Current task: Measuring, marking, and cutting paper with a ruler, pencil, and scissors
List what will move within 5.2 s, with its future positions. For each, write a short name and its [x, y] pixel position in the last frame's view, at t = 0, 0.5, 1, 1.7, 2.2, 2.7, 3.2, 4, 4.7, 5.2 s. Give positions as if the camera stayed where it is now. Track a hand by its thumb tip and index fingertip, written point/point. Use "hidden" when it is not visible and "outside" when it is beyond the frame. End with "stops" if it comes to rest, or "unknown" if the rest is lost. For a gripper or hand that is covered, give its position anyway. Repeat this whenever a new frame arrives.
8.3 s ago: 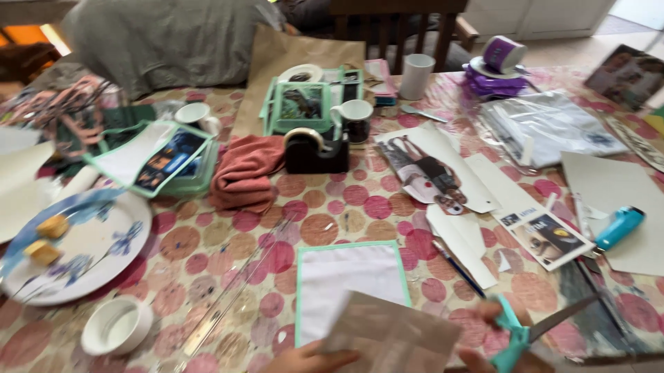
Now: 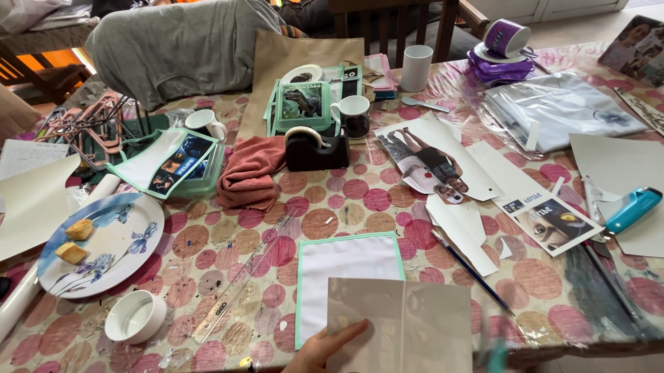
white square paper sheet: [399, 327] [379, 321] [359, 315] [359, 277] [355, 274] [352, 272] [352, 274] [354, 284] stops

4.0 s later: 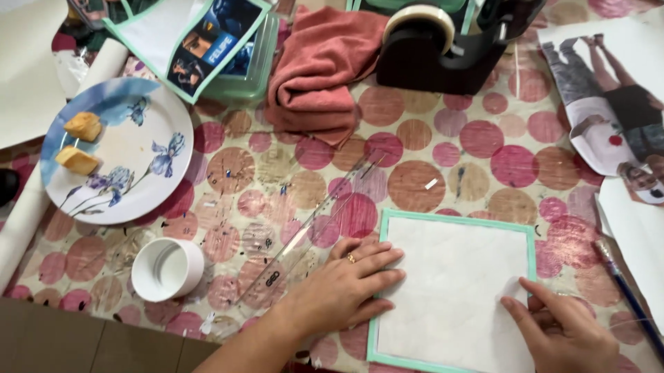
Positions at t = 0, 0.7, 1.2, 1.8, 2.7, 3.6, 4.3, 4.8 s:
right hand: [508, 295]/[525, 279] [510, 304]/[527, 283] [511, 307]/[528, 284] [511, 307]/[529, 284] [517, 310]/[525, 283] [512, 305]/[528, 303] [514, 303]/[520, 283] [509, 299]/[522, 285]

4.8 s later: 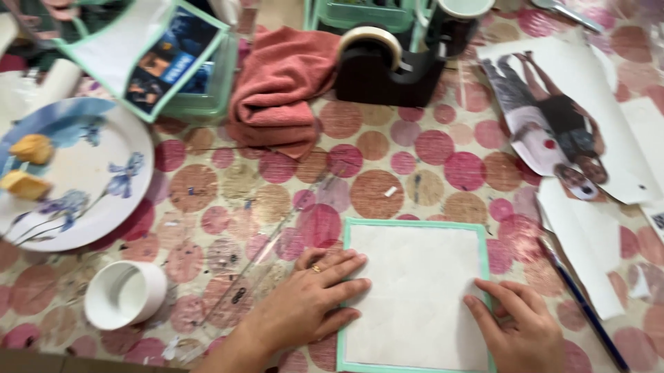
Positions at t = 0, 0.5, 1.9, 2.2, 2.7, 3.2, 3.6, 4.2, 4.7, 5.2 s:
white square paper sheet: [414, 296] [406, 300] [403, 301] [406, 302] [409, 301] [412, 299] [422, 296] [423, 301] [430, 315] [449, 226]
left hand: [360, 314]/[368, 286] [357, 314]/[367, 286] [357, 311]/[370, 286] [359, 312]/[370, 285] [358, 311]/[371, 284] [359, 311]/[371, 285] [362, 309]/[373, 282] [368, 328]/[377, 281] [368, 349]/[381, 280] [395, 254]/[415, 199]
right hand: [471, 297]/[481, 282] [473, 292]/[491, 279] [472, 289]/[492, 288] [476, 287]/[498, 298] [477, 290]/[494, 304] [478, 290]/[492, 304] [478, 295]/[476, 274] [482, 327]/[480, 265] [485, 347]/[482, 262] [480, 237]/[497, 231]

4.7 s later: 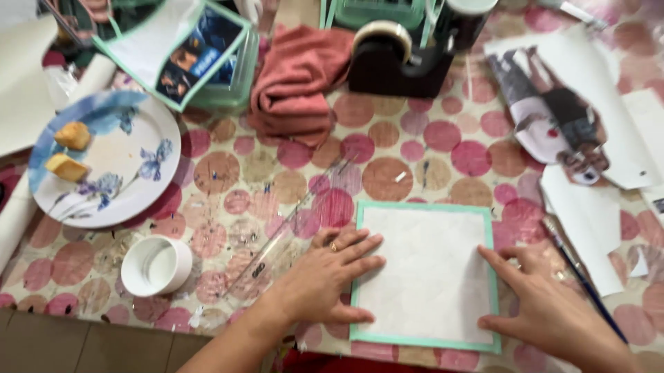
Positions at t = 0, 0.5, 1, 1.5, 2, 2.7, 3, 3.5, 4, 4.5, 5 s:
white square paper sheet: [425, 275] [442, 195] stops
left hand: [370, 322]/[383, 259] [397, 235]/[416, 185] [384, 69]/[396, 21] [386, 63]/[396, 18] [387, 63]/[396, 20] [404, 62]/[426, 38] [403, 83]/[434, 28] [388, 254]/[389, 230] [387, 260]/[382, 236] [386, 259]/[383, 233] [392, 120]/[399, 68]
right hand: [483, 326]/[481, 246] [478, 221]/[494, 216] [424, 51]/[414, 51] [414, 60]/[412, 48] [410, 55]/[411, 51] [467, 55]/[470, 56] [493, 75]/[487, 67] [433, 185]/[435, 190] [382, 201]/[391, 208] [379, 205]/[402, 193] [446, 37]/[449, 14]

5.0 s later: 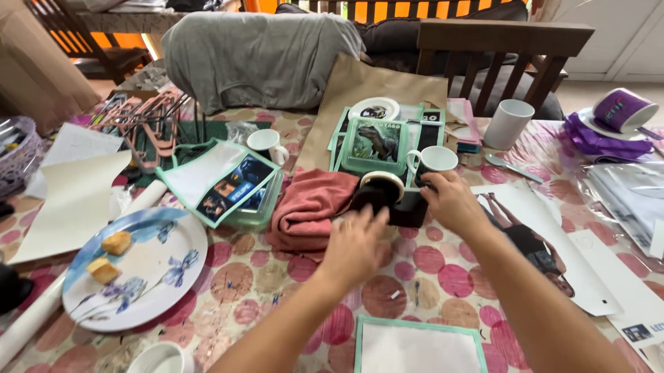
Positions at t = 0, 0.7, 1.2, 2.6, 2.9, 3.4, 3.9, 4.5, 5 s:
left hand: [385, 250]/[388, 213] [387, 208]/[403, 191] outside/[449, 346] [423, 293]/[425, 286] [384, 203]/[396, 176] [390, 209]/[406, 192] outside/[456, 372] outside outside
right hand: [422, 192]/[422, 177] [445, 206]/[445, 198] [469, 307]/[472, 313] [449, 197]/[448, 198] [411, 185]/[413, 189] [435, 210]/[441, 209] [500, 330]/[501, 323] outside outside

